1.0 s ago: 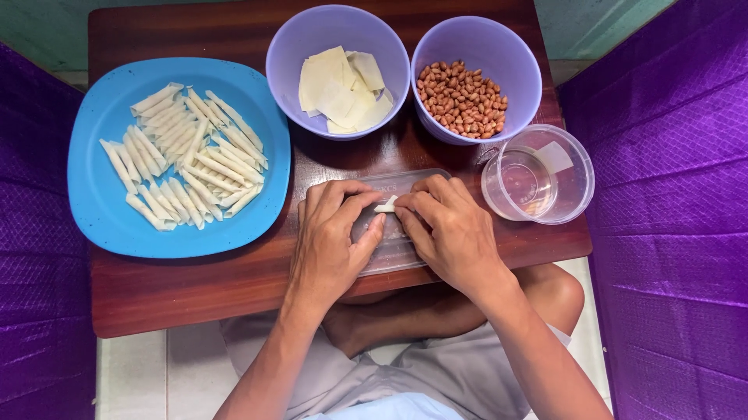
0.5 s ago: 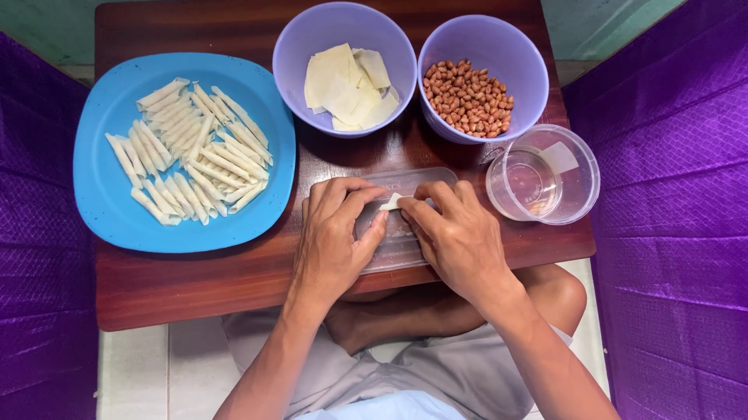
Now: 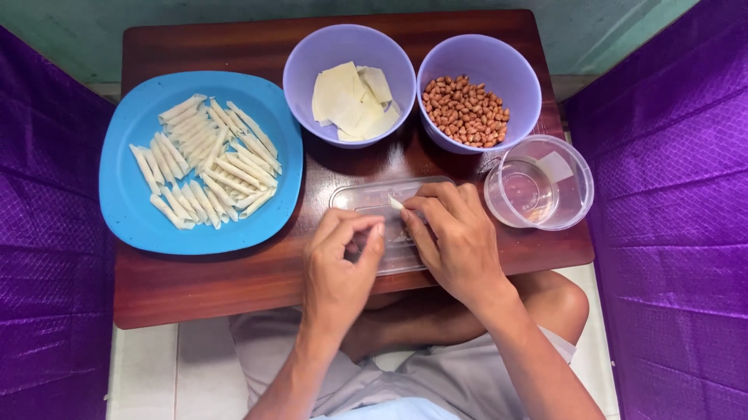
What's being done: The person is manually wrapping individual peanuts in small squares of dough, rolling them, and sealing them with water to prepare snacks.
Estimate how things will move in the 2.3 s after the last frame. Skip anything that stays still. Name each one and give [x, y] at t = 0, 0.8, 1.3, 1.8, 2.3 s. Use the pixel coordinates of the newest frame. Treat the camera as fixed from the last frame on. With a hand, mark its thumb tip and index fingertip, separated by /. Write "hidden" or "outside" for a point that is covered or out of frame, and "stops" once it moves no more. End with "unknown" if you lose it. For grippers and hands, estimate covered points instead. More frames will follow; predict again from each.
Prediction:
small white dough roll: [397, 205] [438, 216] [486, 218] [494, 223] [493, 223]
left hand: [382, 229]/[385, 218] [437, 216]/[448, 232] [488, 216]/[493, 228] [497, 220]/[501, 231] [494, 221]/[496, 235]
right hand: [404, 208]/[405, 207] [499, 214]/[489, 204] [567, 191]/[546, 207] [564, 189]/[556, 220] [561, 228]/[535, 227]

